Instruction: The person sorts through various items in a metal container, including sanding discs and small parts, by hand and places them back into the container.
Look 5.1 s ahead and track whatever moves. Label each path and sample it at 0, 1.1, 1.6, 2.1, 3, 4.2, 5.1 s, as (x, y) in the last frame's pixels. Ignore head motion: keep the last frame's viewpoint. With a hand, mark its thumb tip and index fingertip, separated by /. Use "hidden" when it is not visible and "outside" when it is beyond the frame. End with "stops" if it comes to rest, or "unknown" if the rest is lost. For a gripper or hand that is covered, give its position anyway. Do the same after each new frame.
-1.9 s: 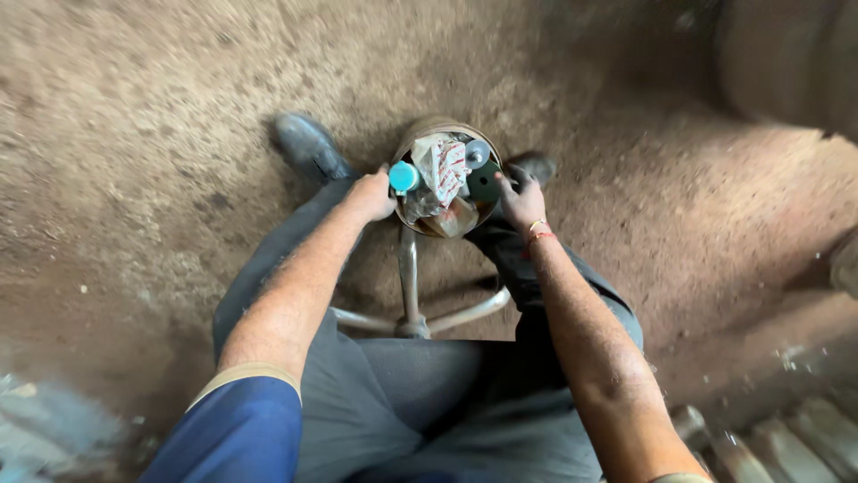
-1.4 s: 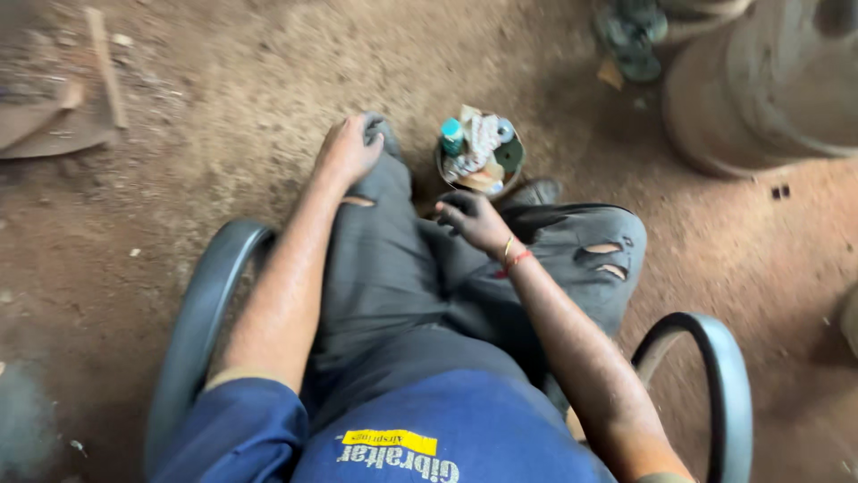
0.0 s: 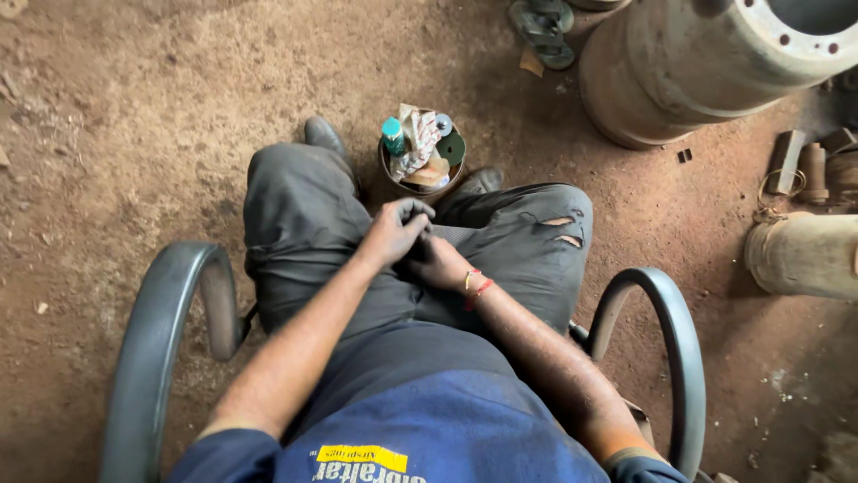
teal plastic bottle: (393, 136) (393, 136) (393, 136) (393, 136) (393, 136) (416, 116) (417, 108)
clear plastic bag with red print: (417, 141) (417, 141) (417, 141) (417, 141) (417, 141) (440, 134) (431, 124)
left hand: (426, 219)/(432, 218) (435, 219)/(437, 217) (429, 219)/(431, 217) (428, 220)/(430, 220) (440, 209)/(445, 208) (427, 107)/(422, 106) (424, 98)/(417, 99)
right hand: (409, 267)/(407, 259) (504, 256)/(522, 231) (549, 229)/(556, 216) (523, 201)/(531, 196) (527, 217)/(535, 213) (455, 166)/(452, 144) (440, 149)/(438, 131)

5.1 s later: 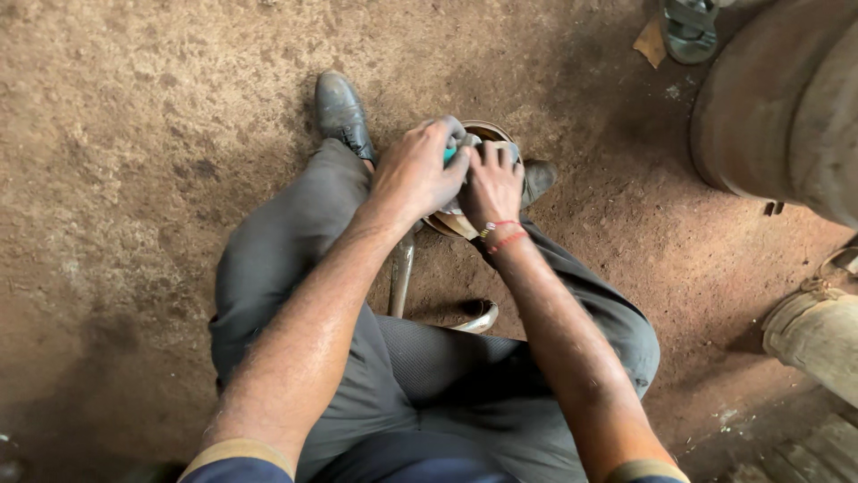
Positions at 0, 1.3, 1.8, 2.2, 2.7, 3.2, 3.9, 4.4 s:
teal plastic bottle: (449, 154) (470, 162) (458, 123) (468, 140) (460, 165) (463, 169) (460, 151) (466, 154)
clear plastic bag with red print: (463, 150) (469, 185) (452, 211) (474, 221) (488, 195) (512, 193) (532, 189) (528, 179)
left hand: (464, 152)/(453, 140) (456, 197)/(465, 137) (469, 153)/(450, 100) (491, 169)/(467, 121) (460, 198)/(448, 142) (462, 203)/(461, 142) (475, 183)/(475, 131) (475, 179)/(477, 133)
right hand: (465, 176)/(469, 149) (487, 171)/(499, 138) (456, 225)/(459, 201) (479, 237)/(498, 230) (461, 253)/(483, 232) (508, 217)/(542, 194) (556, 189)/(561, 184) (553, 181)/(555, 181)

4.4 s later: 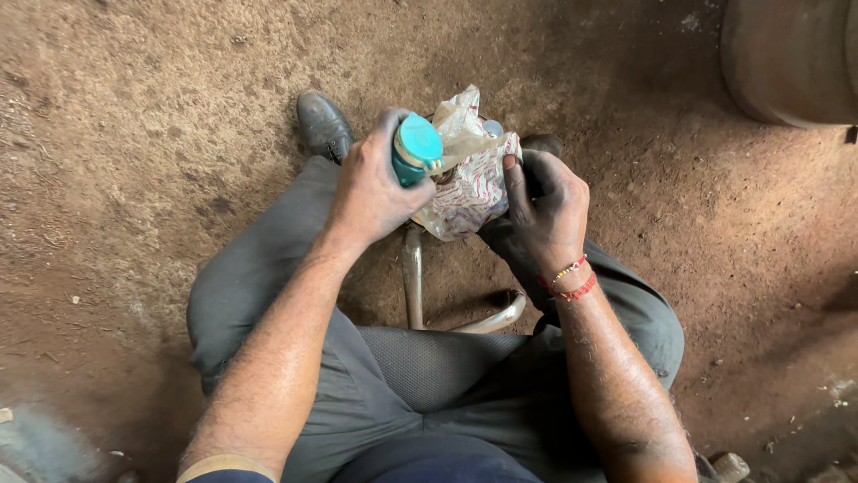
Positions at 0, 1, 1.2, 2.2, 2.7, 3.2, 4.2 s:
teal plastic bottle: (416, 149) (421, 154) (421, 153) (414, 142) (408, 141) (405, 136) (307, 99)
clear plastic bag with red print: (465, 168) (466, 167) (469, 167) (476, 154) (479, 152) (476, 150) (433, 124)
left hand: (429, 173)/(417, 126) (432, 176)/(420, 125) (432, 175)/(421, 129) (431, 164)/(415, 112) (433, 166)/(420, 124) (433, 164)/(419, 117) (361, 117)/(316, 71)
right hand: (508, 159)/(515, 158) (511, 156)/(515, 158) (527, 152)/(528, 158) (536, 139)/(537, 140) (541, 139)/(541, 140) (536, 143)/(538, 142) (561, 138)/(550, 138)

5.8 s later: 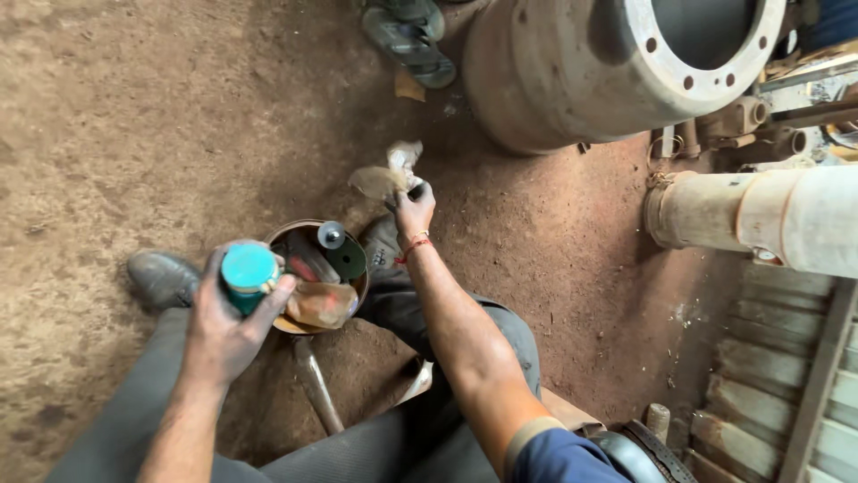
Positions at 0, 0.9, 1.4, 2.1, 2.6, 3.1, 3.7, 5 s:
teal plastic bottle: (249, 276) (476, 117) hidden hidden hidden hidden (640, 66) (640, 66)
clear plastic bag with red print: (389, 174) (398, 194) stops
brown-stained pouch with red piece: (322, 305) (322, 305) (322, 305) (322, 305) (298, 304) (300, 299) (304, 292) (304, 292)
clear safety goggles: hidden hidden hidden hidden hidden hidden (496, 107) (685, 97)
left hand: (294, 281)/(271, 254) (292, 287)/(264, 238) (312, 292)/(297, 267) (240, 238)/(246, 230) (217, 236)/(227, 231) (214, 241)/(224, 235) (179, 252)/(183, 245) (224, 247)/(226, 242)
right hand: (392, 181)/(400, 175) (463, 135)/(515, 108) unknown

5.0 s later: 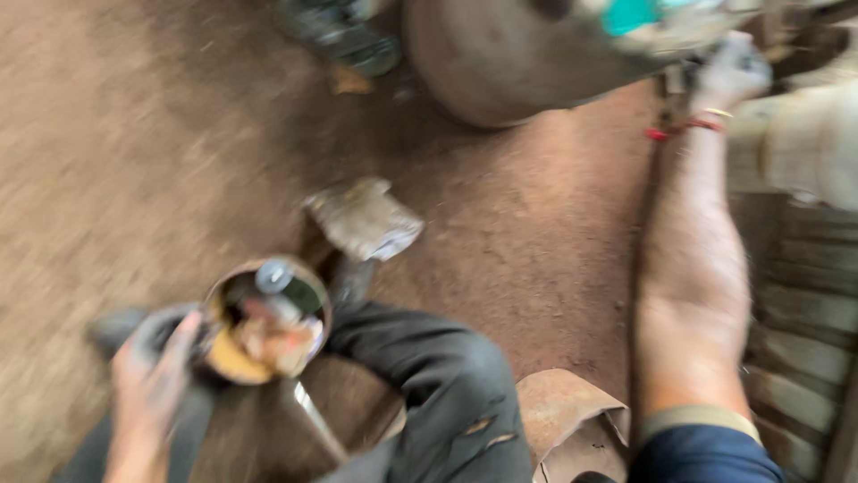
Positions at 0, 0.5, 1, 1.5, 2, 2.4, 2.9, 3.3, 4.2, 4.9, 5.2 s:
brown-stained pouch with red piece: (275, 343) (275, 343) (294, 319) (292, 327) (304, 329) (317, 327) (263, 331) (264, 341) (241, 301) stops
left hand: (195, 316)/(200, 308) (238, 279)/(245, 275) (218, 282)/(227, 277) (230, 289)/(236, 284) (224, 293)/(230, 288) (219, 294)/(227, 287) (264, 328)/(250, 318) (300, 342)/(286, 304) (248, 312)/(239, 309) (239, 308)/(235, 302) (248, 310)/(245, 304)
right hand: (720, 26)/(710, 36) (471, 188)/(468, 182) (325, 349)/(316, 333) (332, 335)/(328, 319) (341, 332)/(340, 310) (352, 327)/(350, 303) (304, 363)/(308, 360) (286, 337)/(297, 351) (305, 294)/(320, 292) (291, 294)/(306, 289) (284, 335)/(262, 288)

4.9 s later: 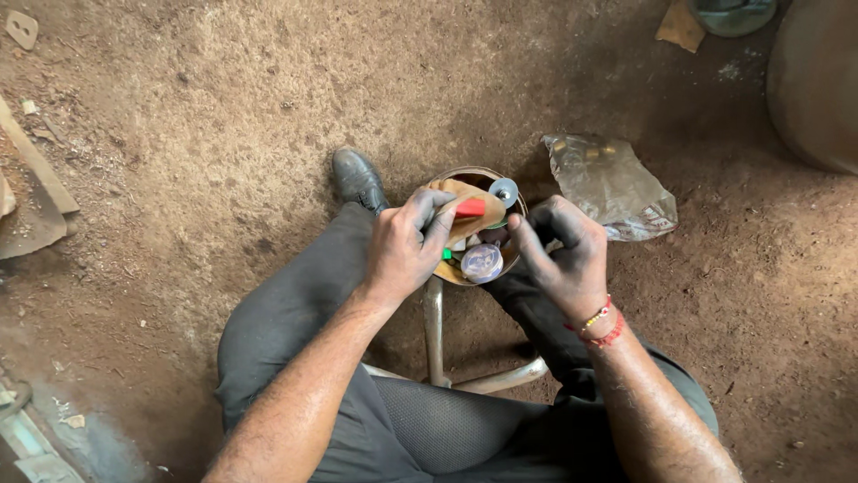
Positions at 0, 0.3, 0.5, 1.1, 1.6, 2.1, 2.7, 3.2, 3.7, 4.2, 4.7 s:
brown-stained pouch with red piece: (468, 209) (466, 204) (464, 222) (465, 218) (460, 214) (441, 183) (407, 172) (406, 171) (418, 171) stops
left hand: (453, 208)/(451, 201) (460, 216)/(458, 207) (462, 219)/(460, 210) (461, 215)/(458, 209) (457, 209)/(453, 203) (411, 179)/(415, 182) (374, 169)/(375, 181) (378, 171)/(380, 183) (388, 173)/(392, 183) (393, 176)/(396, 184) (401, 180)/(405, 189)
right hand: (508, 223)/(525, 227) (473, 255)/(484, 202) (473, 264)/(476, 215) (472, 264)/(474, 232) (475, 260)/(478, 237) (550, 197)/(564, 174) (563, 189)/(570, 179) (560, 189)/(565, 183) (555, 192)/(558, 182) (497, 263)/(503, 246) (474, 262)/(503, 237)

